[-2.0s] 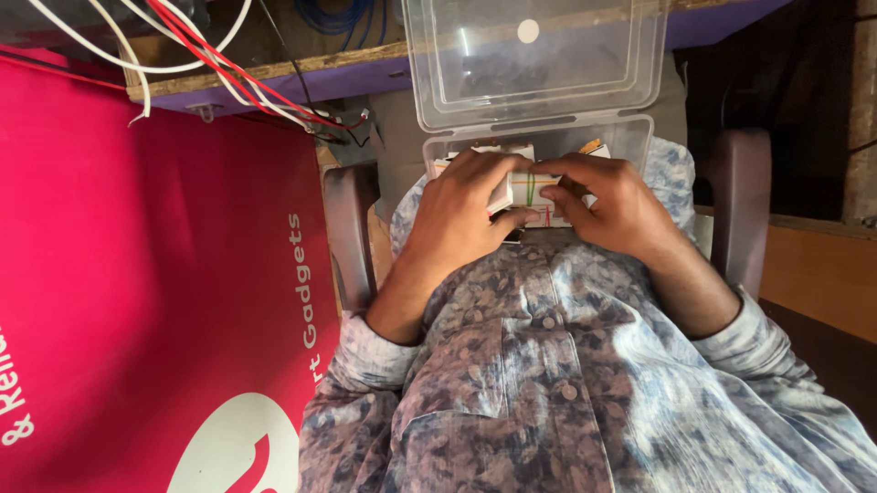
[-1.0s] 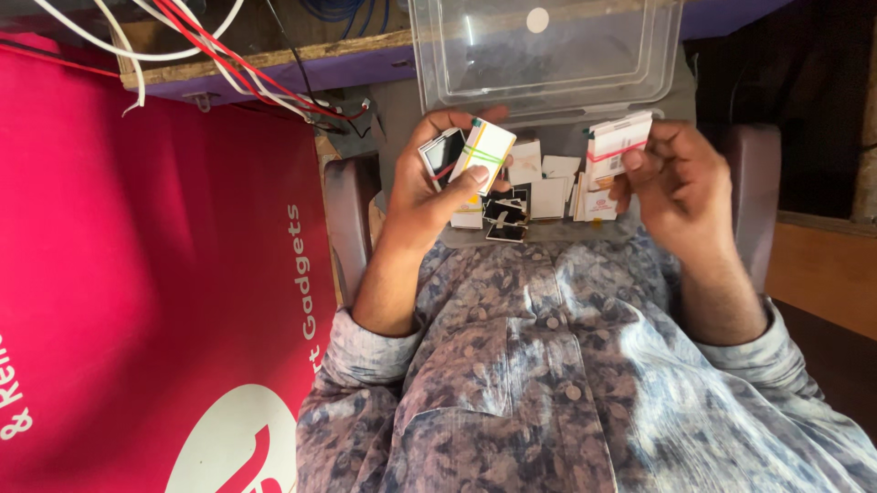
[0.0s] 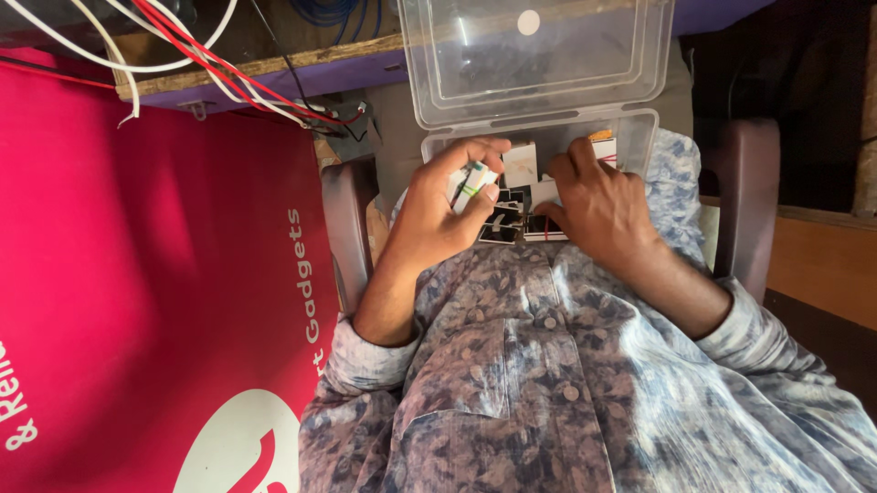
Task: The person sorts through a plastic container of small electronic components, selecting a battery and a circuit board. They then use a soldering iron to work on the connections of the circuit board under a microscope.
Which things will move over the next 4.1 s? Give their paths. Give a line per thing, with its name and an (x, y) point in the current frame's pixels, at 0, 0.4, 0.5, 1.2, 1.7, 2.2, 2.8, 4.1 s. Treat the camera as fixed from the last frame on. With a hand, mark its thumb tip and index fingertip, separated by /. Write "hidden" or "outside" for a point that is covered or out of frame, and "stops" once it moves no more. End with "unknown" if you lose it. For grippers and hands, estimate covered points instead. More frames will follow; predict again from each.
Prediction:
white display bundle with green band: (474, 186) (488, 233) (485, 236) (491, 206) (519, 201) (529, 199) hidden (533, 199)
small black display bundle with red band: (458, 185) (461, 193) (462, 195) (467, 207) (494, 189) hidden hidden hidden
large white display bundle with red band: (603, 151) (603, 151) (603, 151) (603, 151) (603, 151) (603, 151) (599, 176) (597, 199)
large white-backed display with orange ribbon: (545, 193) (549, 195) (552, 189) (588, 165) (602, 166) hidden hidden hidden
left hand: (494, 189)/(496, 170) (478, 245)/(495, 224) (474, 248)/(490, 225) (493, 227)/(507, 190) (504, 211)/(514, 162) (508, 207)/(535, 167) (546, 209)/(557, 173) (525, 182)/(513, 141)
right hand: (538, 212)/(560, 171) (552, 196)/(556, 165) (555, 188)/(559, 163) (608, 160)/(604, 167) (619, 165)/(624, 170) (588, 160)/(581, 136) (594, 205)/(599, 194) (600, 215)/(612, 194)

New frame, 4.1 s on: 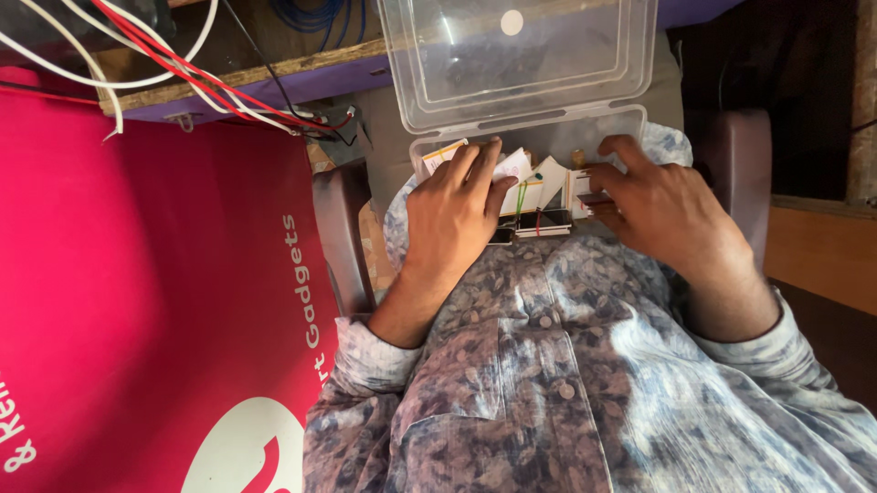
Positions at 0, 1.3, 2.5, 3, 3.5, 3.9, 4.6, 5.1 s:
large white display bundle with red band: (586, 192) (647, 180) (666, 171) (675, 184) (590, 191) (577, 189) stops
small LCD screen with orange ribbon: hidden hidden hidden (587, 165) (543, 192) (556, 204) (565, 186) (524, 155)
left hand: (512, 178)/(496, 138) (569, 188)/(566, 180) (567, 168)/(575, 142) (587, 168)/(586, 153) (551, 188)/(564, 152) (565, 210)/(569, 163) (560, 206)/(565, 156) (524, 171)/(514, 133)
right hand: (592, 207)/(602, 185) (648, 193)/(677, 177) (669, 189)/(700, 173) (669, 196)/(702, 176) (602, 204)/(610, 165) (601, 222)/(598, 194) (606, 179)/(613, 191) (652, 60)/(652, 39)

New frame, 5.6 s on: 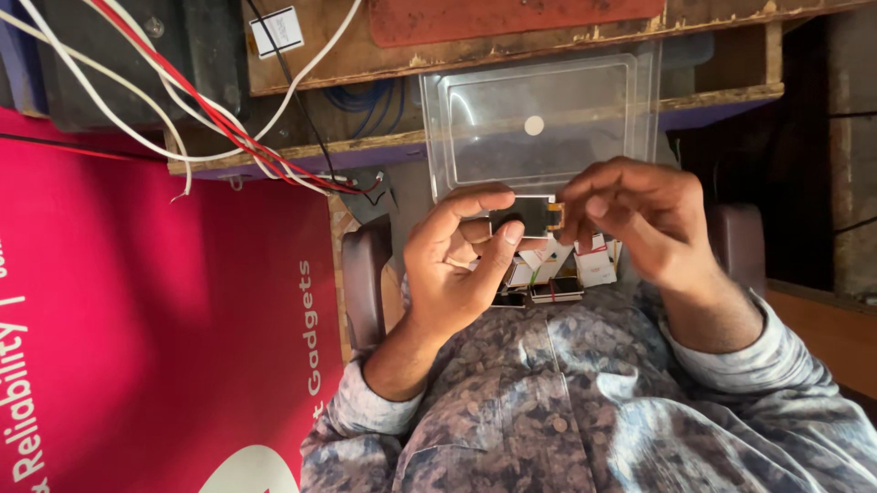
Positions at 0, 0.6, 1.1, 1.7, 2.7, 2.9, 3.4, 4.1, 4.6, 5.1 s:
clear plastic box with hinged lid: (540, 219) (540, 219) (540, 219) (545, 227) (544, 224) (545, 225) (549, 235) (553, 226) (550, 219) (556, 217)
small LCD screen with orange ribbon: (521, 216) (538, 225) (579, 190) (655, 141) (605, 224) (605, 224) hidden hidden hidden hidden
left hand: (513, 229)/(509, 197) (506, 231)/(492, 201) (475, 192)/(444, 159) (465, 166)/(430, 129) (438, 179)/(414, 126) (438, 188)/(418, 137) (425, 276)/(450, 226) (484, 274)/(460, 228) (481, 263)/(446, 209) (495, 269)/(448, 206)
right hand: (594, 202)/(571, 192) (595, 217)/(581, 205) (620, 190)/(619, 180) (684, 147)/(683, 113) (673, 199)/(693, 166) (655, 183)/(673, 139) (671, 255)/(647, 227) (617, 214)/(652, 153) (651, 206)/(664, 166) (642, 237)/(666, 189)

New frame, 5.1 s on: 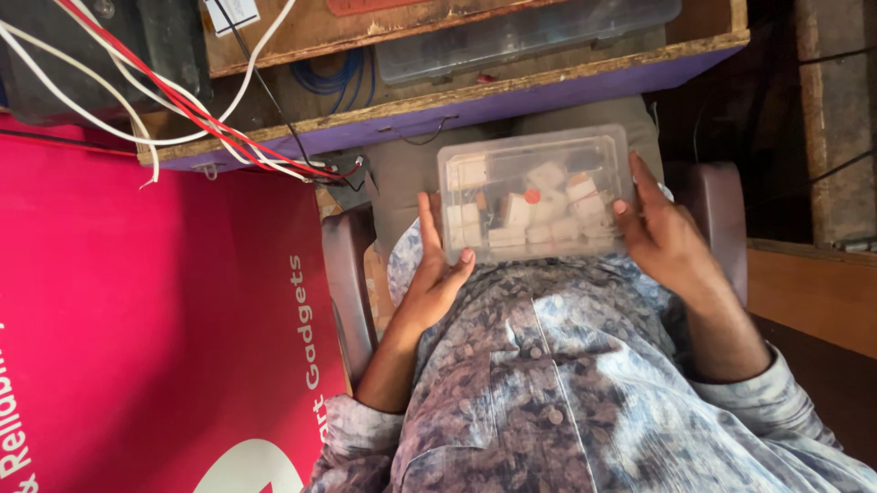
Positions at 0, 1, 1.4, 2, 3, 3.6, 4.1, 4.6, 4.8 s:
clear plastic box with hinged lid: (536, 196) (545, 182) (588, 150) (513, 101) (211, 110) (252, 134) hidden hidden hidden
wooden drawer with purple front: (447, 112) (447, 112) (447, 112) (410, 143) (418, 144) (418, 160) (426, 139) (461, 79) (439, 54)
left hand: (475, 252)/(423, 193) (491, 272)/(444, 189) (374, 167)/(392, 146) (415, 167)/(411, 152) (394, 155)/(399, 145) (376, 159)/(395, 163) (385, 152)/(397, 158) (398, 105)/(405, 131) (392, 97)/(376, 115)
right hand: (620, 207)/(640, 157) (604, 270)/(624, 199) (671, 236)/(696, 169) (584, 147)/(606, 79) (253, 131)/(261, 61) (304, 132)/(257, 62) (474, 179)/(503, 188) (425, 57)/(424, 39) (395, 7)/outside

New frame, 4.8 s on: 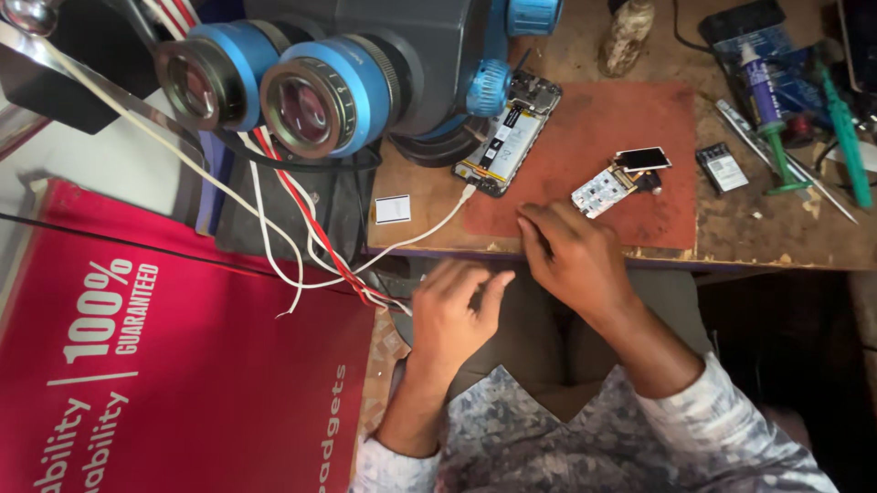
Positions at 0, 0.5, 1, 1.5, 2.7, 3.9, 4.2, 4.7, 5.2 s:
opened smartphone with exposed battery: (510, 134) (510, 134) (510, 134) (505, 132) (508, 131) (499, 119) (511, 115) stops
white charging cable: (425, 234) (381, 252) (378, 251) (454, 210) (459, 203) (379, 252) (405, 223) stops
small white-framed LCD screen: (643, 159) (643, 159) (643, 159) (643, 159) (643, 159) (643, 159) (643, 159) (670, 144) (659, 143)
left hand: (498, 272)/(480, 280) (464, 201)/(461, 188) (464, 196)/(459, 187) (467, 200)/(462, 191) (471, 201)/(464, 188) (491, 159)/(469, 125) (555, 179)/(541, 154) (590, 218)/(590, 178) (581, 216)/(587, 189)
right hand: (524, 223)/(522, 208) (504, 217)/(492, 192) (499, 211)/(494, 192) (502, 196)/(504, 186) (485, 199)/(475, 160) (631, 284)/(618, 273) (709, 250)/(710, 235) (692, 195)/(700, 161) (649, 174)/(644, 144)

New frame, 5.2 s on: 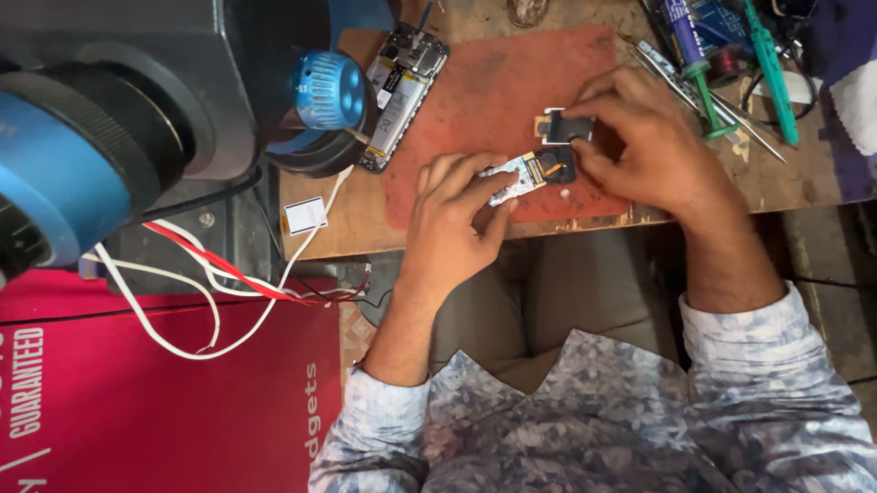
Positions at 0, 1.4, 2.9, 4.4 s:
small white phone circuit board: (525, 174) (540, 191) (554, 184) (533, 188)
small white-framed LCD screen: (567, 127) (480, 150) (491, 190) (499, 191)
left hand: (511, 204)/(511, 176) (484, 162)/(464, 127) (496, 212)/(489, 192) (493, 213)/(482, 155)
right hand: (580, 146)/(570, 114) (506, 225)/(557, 162) (551, 205)/(558, 159) (524, 220)/(522, 154)

